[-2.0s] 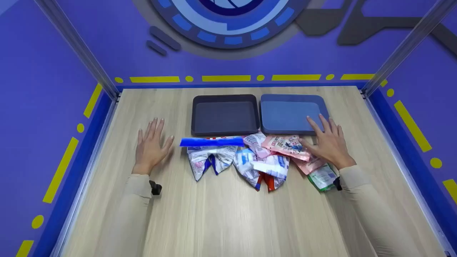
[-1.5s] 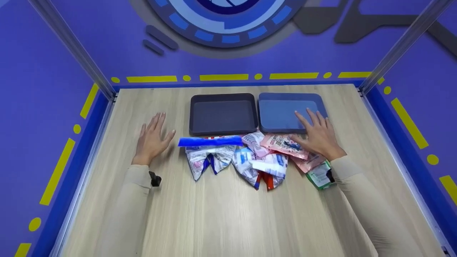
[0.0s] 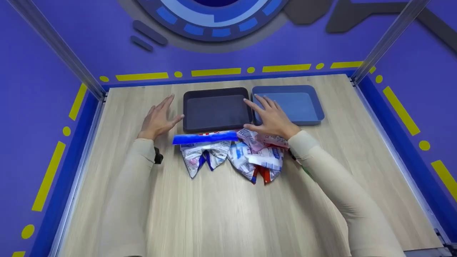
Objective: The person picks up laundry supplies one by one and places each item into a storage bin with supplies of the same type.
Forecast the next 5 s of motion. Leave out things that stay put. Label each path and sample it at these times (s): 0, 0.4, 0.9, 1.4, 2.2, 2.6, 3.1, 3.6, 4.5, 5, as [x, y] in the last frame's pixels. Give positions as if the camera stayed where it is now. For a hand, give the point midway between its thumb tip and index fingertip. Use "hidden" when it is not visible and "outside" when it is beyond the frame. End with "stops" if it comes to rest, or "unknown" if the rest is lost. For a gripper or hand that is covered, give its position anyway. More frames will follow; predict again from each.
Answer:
left hand: [182, 109] [187, 108] [192, 113] [193, 118] stops

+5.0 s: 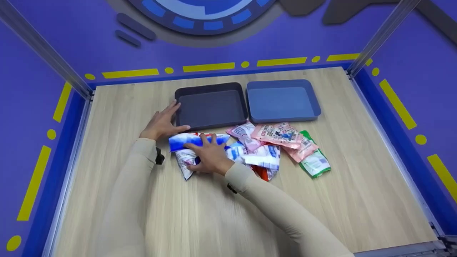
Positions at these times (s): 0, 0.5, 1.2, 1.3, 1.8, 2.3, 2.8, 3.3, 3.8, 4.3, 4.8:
white detergent bag with blue top strip: [199, 148] [198, 148] [197, 148] [197, 148] [197, 147] [198, 146] [202, 138] [207, 128] [213, 120] [217, 116] [220, 111]
right hand: [188, 158] [192, 156] [197, 152] [197, 151] [199, 149] [202, 147] [206, 139] [212, 128] [219, 118] [222, 113] [225, 108]

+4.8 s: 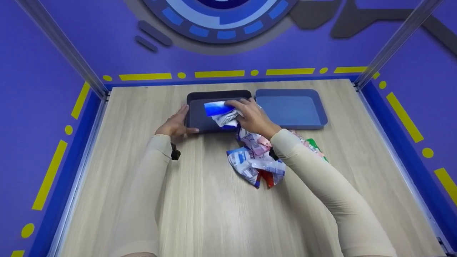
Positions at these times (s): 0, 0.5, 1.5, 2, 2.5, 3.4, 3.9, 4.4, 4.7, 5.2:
white detergent bag with blue top strip: [229, 114] [230, 112] [232, 107] [232, 104] [232, 102] [228, 102] stops
right hand: [234, 113] [235, 110] [235, 105] [235, 102] [234, 100] [230, 99] [229, 99] stops

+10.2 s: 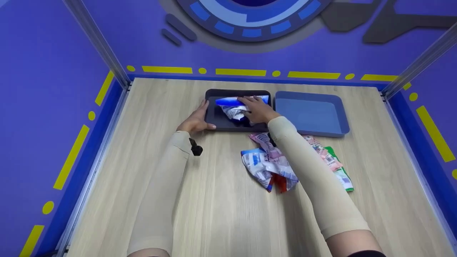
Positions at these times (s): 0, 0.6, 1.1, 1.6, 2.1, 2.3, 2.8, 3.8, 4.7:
right hand: [242, 108] [243, 108] [249, 109] [251, 112] [252, 118] [252, 120] [255, 126] [258, 137] [260, 149]

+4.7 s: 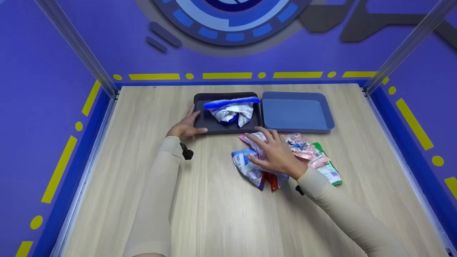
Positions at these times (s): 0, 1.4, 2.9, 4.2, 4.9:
right hand: [249, 149] [249, 165] [250, 169] stops

